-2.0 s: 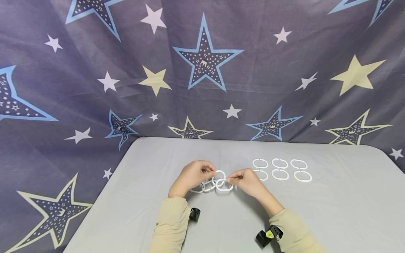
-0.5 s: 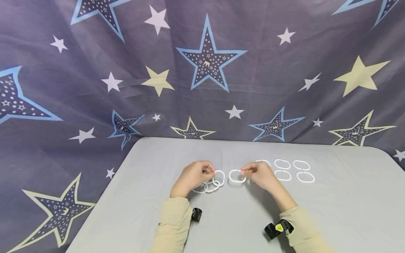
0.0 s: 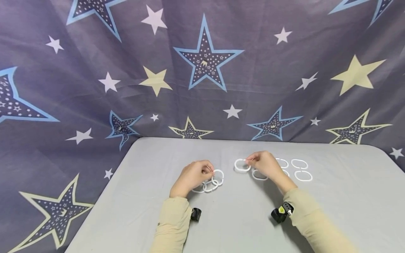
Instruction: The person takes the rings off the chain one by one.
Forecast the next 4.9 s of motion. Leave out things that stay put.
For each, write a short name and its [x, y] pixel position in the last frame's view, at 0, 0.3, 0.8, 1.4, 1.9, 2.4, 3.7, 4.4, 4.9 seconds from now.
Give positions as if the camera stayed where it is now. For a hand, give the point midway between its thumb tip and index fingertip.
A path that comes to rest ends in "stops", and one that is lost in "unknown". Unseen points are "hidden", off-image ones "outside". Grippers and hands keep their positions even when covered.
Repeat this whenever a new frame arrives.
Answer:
right hand: [242, 161] [243, 158] [242, 159] [243, 156] [242, 157] [238, 164] [220, 176] stops

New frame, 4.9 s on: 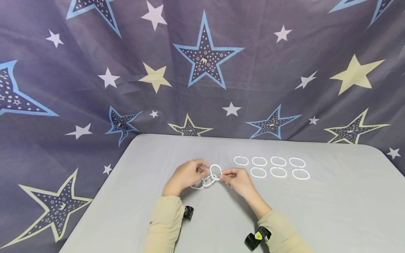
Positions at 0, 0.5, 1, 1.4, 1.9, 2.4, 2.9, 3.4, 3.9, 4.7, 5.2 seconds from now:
white plastic ring: [215, 172] [216, 172] [216, 171] [216, 173] [216, 176] [216, 182] [214, 185] [214, 186] [217, 186] [232, 174] [239, 171]
left hand: [205, 170] [204, 185] [203, 186] [203, 185] [204, 183] [204, 181] [205, 180] [205, 180] [205, 179] stops
right hand: [216, 175] [216, 176] [216, 175] [217, 174] [216, 174] [215, 175] [213, 177] [214, 179] [216, 178] [233, 170] [239, 168]

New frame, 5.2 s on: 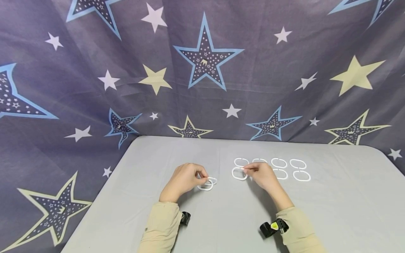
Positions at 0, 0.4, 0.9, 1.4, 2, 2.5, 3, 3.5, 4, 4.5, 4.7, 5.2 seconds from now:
left hand: [203, 179] [203, 179] [203, 179] [203, 178] [202, 178] [201, 178] [198, 178] [196, 181] [194, 183] [194, 179] [195, 177] [194, 175]
right hand: [240, 169] [239, 169] [240, 169] [231, 170] [217, 175] [209, 178] [209, 180] [209, 179] [210, 180] [209, 177] [209, 175] [208, 172]

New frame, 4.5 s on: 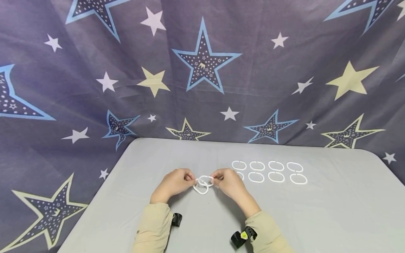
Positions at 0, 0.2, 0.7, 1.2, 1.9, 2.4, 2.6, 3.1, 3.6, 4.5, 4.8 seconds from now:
white plastic ring: [206, 181] [206, 179] [206, 177] [209, 181] [208, 181] [209, 182] [211, 180] [216, 174] [220, 167] stops
right hand: [207, 179] [206, 177] [205, 174] [206, 174] [206, 175] [207, 176] [208, 174] [216, 168] [222, 164] [222, 161] [222, 161]

